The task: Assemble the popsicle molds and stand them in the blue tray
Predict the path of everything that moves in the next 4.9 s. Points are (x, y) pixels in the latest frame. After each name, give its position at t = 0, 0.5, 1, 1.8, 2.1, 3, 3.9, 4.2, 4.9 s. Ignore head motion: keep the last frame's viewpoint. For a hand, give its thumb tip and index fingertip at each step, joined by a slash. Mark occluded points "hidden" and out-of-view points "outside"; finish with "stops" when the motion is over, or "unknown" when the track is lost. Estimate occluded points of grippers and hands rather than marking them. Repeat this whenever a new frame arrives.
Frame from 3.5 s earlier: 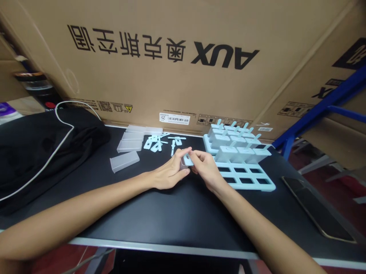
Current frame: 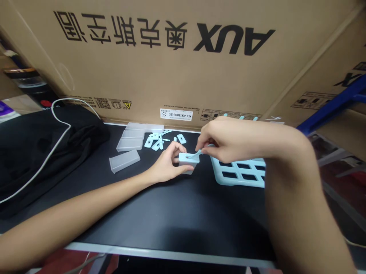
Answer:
translucent popsicle mold cup: (188, 167) (186, 165) (228, 163) (227, 160) (233, 162) stops
light blue slotted lid: (189, 158) (188, 157) (237, 153) (232, 152) (240, 155) stops
light blue popsicle stick: (196, 154) (191, 152) hidden hidden hidden hidden (243, 154) stops
translucent popsicle mold cup: (125, 161) (125, 161) (125, 161) (125, 161) (125, 161) (179, 149) (179, 156) (179, 154) (183, 153)
light blue slotted lid: (181, 139) (181, 139) (181, 139) (181, 139) (181, 139) (201, 150) (194, 149) (193, 148) (192, 154)
left hand: (192, 168)/(182, 154) (194, 174)/(188, 158) (195, 173)/(189, 162) (195, 174)/(190, 164) (157, 162)/(155, 155) (185, 155)/(187, 148) (181, 141)/(170, 146) (178, 137)/(176, 140) (183, 138)/(180, 143)
right hand: (206, 148)/(204, 151) (196, 165)/(194, 157) (250, 159)/(240, 151) (238, 156)/(234, 152) (228, 138)/(231, 135) (198, 151)/(196, 143) (194, 148)/(195, 153) (194, 146)/(193, 154) (191, 156)/(188, 168)

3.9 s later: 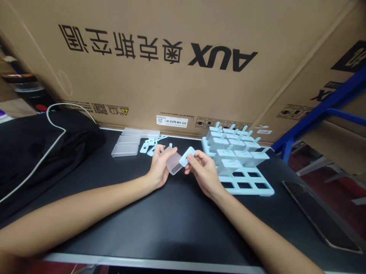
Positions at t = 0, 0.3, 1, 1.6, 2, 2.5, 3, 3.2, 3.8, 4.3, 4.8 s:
translucent popsicle mold cup: (173, 162) (174, 160) (177, 159) (182, 157) (180, 161) (182, 158) (180, 161) (180, 164) (180, 165) (183, 171) (181, 198)
light blue slotted lid: (187, 156) (187, 155) (185, 161) (182, 166) (182, 164) (185, 162) (185, 163) (183, 167) (184, 169) (187, 177) (187, 170)
left hand: (176, 148)/(165, 152) (173, 144)/(171, 146) (177, 145)/(174, 149) (190, 155)/(189, 162) (184, 153)/(184, 163) (188, 158)/(188, 162) (191, 163)/(186, 164) (188, 163)/(186, 166) (188, 163)/(186, 165) (193, 179)/(192, 172) (190, 215)/(187, 193)
right hand: (188, 155)/(188, 160) (188, 153)/(187, 161) (184, 162)/(182, 174) (179, 168)/(190, 171) (177, 181)/(183, 155) (181, 179)/(183, 152) (180, 179)/(184, 149) (180, 180)/(183, 149) (180, 180)/(179, 150) (215, 179)/(219, 185) (196, 166)/(196, 172)

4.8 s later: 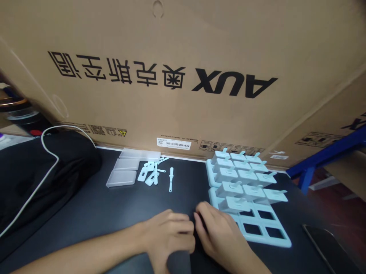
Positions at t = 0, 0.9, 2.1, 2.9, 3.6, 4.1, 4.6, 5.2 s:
translucent popsicle mold cup: (178, 261) (178, 215) hidden (254, 209) (255, 213) stops
light blue slotted lid: (187, 230) (188, 212) hidden (261, 205) (263, 209) stops
light blue popsicle stick: (171, 179) (213, 188) hidden (264, 203) (265, 205) stops
translucent popsicle mold cup: (150, 155) (150, 155) (150, 155) (150, 155) (150, 155) (150, 155) (155, 157) (162, 160)
left hand: outside/(186, 252) (186, 221)/(179, 209) (191, 255)/(197, 238) (192, 248)/(200, 242) (191, 239)/(197, 242) (128, 171)/(128, 160) (132, 175)/(133, 164) (135, 177)/(135, 166)
right hand: (198, 214)/(198, 220) (205, 190)/(208, 184) unknown

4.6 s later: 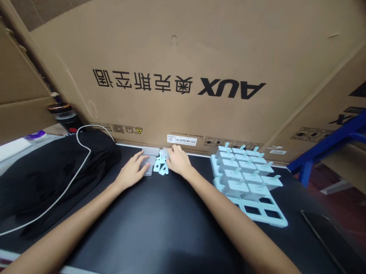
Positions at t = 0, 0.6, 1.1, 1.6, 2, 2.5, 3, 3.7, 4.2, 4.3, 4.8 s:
translucent popsicle mold cup: (166, 152) (173, 154) (194, 201) (200, 198) (200, 200) (202, 203) (200, 206) (203, 204) (205, 208) (204, 211) (234, 225)
light blue slotted lid: hidden hidden (164, 159) (183, 185) (188, 192) (190, 194) (188, 197) (191, 194) (192, 199) (190, 203) (231, 213)
light blue popsicle stick: hidden hidden hidden hidden hidden hidden hidden (176, 176) (178, 187) (183, 193) (230, 208)
left hand: (149, 164)/(149, 157) (152, 165)/(151, 157) (168, 165)/(169, 156) (181, 195)/(186, 173) (186, 206)/(194, 180) (189, 209)/(197, 181) (176, 175)/(174, 171) (169, 170)/(168, 171) (173, 183)/(176, 184) (178, 190)/(181, 189) (200, 214)/(204, 197)
right hand: (169, 158)/(169, 153) (177, 159)/(178, 155) (197, 206)/(199, 203) (200, 202)/(198, 189) (200, 200)/(197, 191) (197, 198)/(198, 194) (196, 204)/(195, 197) (199, 203)/(199, 196) (202, 211)/(200, 199) (200, 215)/(199, 202) (233, 224)/(235, 202)

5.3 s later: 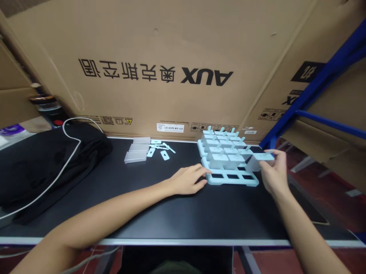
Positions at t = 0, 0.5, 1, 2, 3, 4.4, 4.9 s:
translucent popsicle mold cup: (256, 164) (248, 166) (245, 165) (247, 166) stops
light blue slotted lid: (264, 157) (254, 159) (249, 157) (250, 159) (252, 160) hidden hidden
light blue popsicle stick: (266, 155) (260, 153) (255, 152) (255, 155) (256, 155) hidden hidden
left hand: (205, 182)/(210, 175) (204, 185)/(211, 177) (204, 185)/(210, 177) (204, 185)/(211, 177) (205, 185)/(210, 174) (204, 185)/(209, 176) (171, 167)/(171, 164)
right hand: (256, 162)/(267, 152) (250, 166)/(254, 154) (237, 167)/(251, 152) (236, 167)/(252, 154) (240, 167)/(257, 155) (239, 156)/(243, 151) (245, 157)/(247, 154)

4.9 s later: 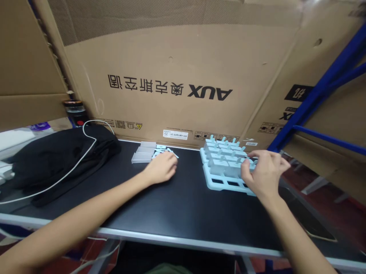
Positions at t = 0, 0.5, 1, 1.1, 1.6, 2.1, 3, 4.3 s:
translucent popsicle mold cup: (142, 158) (146, 163) (166, 157) (169, 154) (178, 163) (176, 167) (174, 175) (178, 171)
light blue slotted lid: (169, 159) (169, 159) (183, 171) (186, 169) (189, 161) (181, 164) (179, 175) (180, 163)
light blue popsicle stick: hidden hidden hidden hidden (173, 151) (173, 151) (170, 150) (180, 159)
left hand: (174, 168)/(175, 165) (148, 169)/(146, 163) (166, 165)/(163, 150) (172, 163)/(168, 146) (181, 173)/(181, 159) (183, 175)/(184, 158) (181, 179)/(183, 170) (181, 174)/(178, 167)
right hand: (243, 160)/(245, 157) (170, 166)/(173, 166) (184, 173)/(186, 168) (187, 174)/(187, 168) (192, 162)/(195, 154) (184, 163)/(187, 159) (173, 155)/(172, 149) (182, 167)/(180, 162)

